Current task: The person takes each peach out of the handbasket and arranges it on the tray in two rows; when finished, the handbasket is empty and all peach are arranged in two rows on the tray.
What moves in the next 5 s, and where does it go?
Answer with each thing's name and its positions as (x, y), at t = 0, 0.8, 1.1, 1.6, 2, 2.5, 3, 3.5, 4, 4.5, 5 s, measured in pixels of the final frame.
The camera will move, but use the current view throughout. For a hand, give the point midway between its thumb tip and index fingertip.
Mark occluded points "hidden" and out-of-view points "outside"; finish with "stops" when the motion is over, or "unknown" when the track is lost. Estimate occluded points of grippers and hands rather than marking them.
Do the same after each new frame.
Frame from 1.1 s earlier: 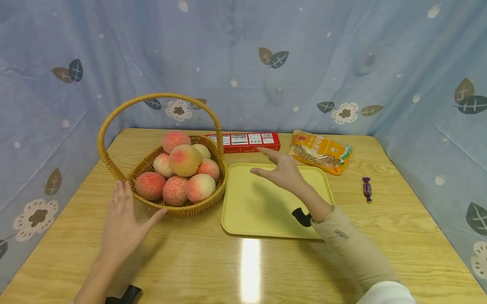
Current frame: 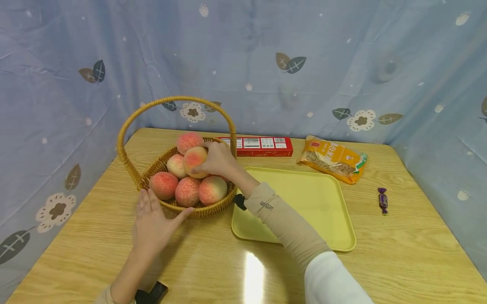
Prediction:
yellow peach with red blush: (198, 162) (202, 154) (223, 154) (253, 154) (257, 163) (253, 172) stops
right hand: (195, 157) (201, 151) (225, 151) (257, 149) (259, 160) (253, 168) (254, 170) (248, 153) (211, 188) stops

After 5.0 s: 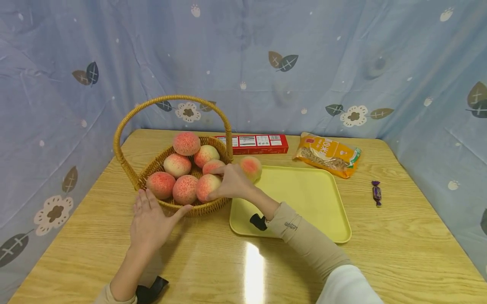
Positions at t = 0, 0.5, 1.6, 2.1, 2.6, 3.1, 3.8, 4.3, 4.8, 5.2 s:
cream and pink peach: (209, 188) (221, 168) (274, 159) (277, 169) stops
right hand: (206, 186) (222, 165) (278, 155) (278, 164) (276, 163) (278, 162) (234, 165) (206, 172) (207, 177) (208, 170)

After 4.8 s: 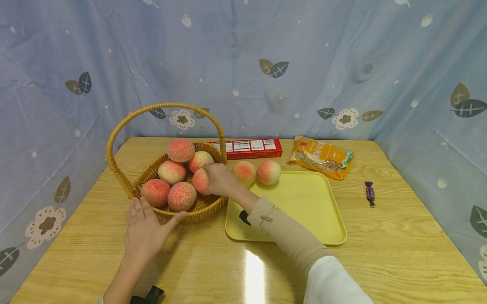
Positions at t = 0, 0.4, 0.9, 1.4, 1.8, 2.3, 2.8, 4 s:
pink peach: (203, 181) (203, 176) (213, 170) (229, 168) (247, 169) (269, 166) (294, 166) (293, 172)
right hand: (202, 182) (203, 175) (213, 170) (231, 168) (249, 169) (273, 166) (297, 164) (295, 171)

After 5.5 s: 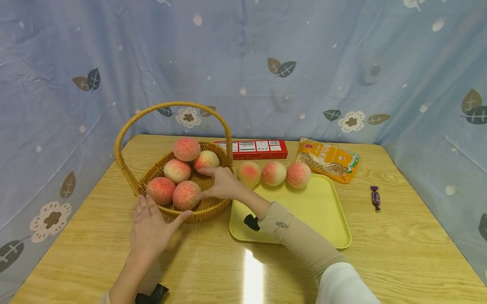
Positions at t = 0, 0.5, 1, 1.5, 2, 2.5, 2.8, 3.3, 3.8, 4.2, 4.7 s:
speckled pink peach: (186, 196) (186, 195) (187, 193) (187, 183) (198, 180) (209, 181) (215, 181) (231, 178) (243, 180) (252, 180) (274, 175)
right hand: (197, 184) (183, 192) (186, 190) (188, 182) (204, 178) (216, 178) (221, 178) (235, 175) (247, 177) (256, 179) (280, 174)

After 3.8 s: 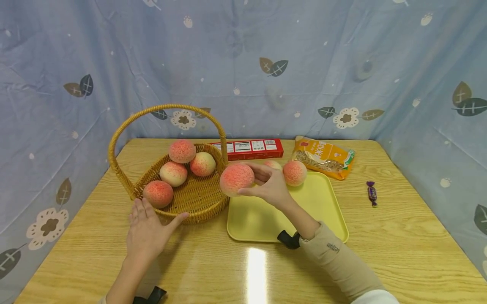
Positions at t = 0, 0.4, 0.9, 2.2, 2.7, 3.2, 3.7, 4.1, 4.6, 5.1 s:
speckled pink peach: (237, 180) (247, 180) (269, 174) (321, 174) stops
right hand: (242, 177) (251, 178) (275, 173) (325, 170) (323, 171) (323, 170) (317, 161) (272, 170) (215, 160) (178, 142)

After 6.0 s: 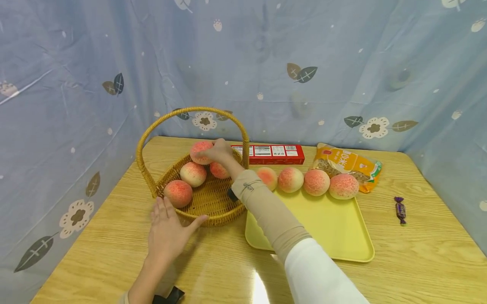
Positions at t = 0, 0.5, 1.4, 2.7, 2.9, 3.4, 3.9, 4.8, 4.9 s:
speckled pink peach: (202, 153) (201, 154) (217, 181) (265, 206) (267, 211) (263, 217) stops
right hand: (203, 152) (204, 155) (220, 179) (269, 206) (270, 210) (266, 218) stops

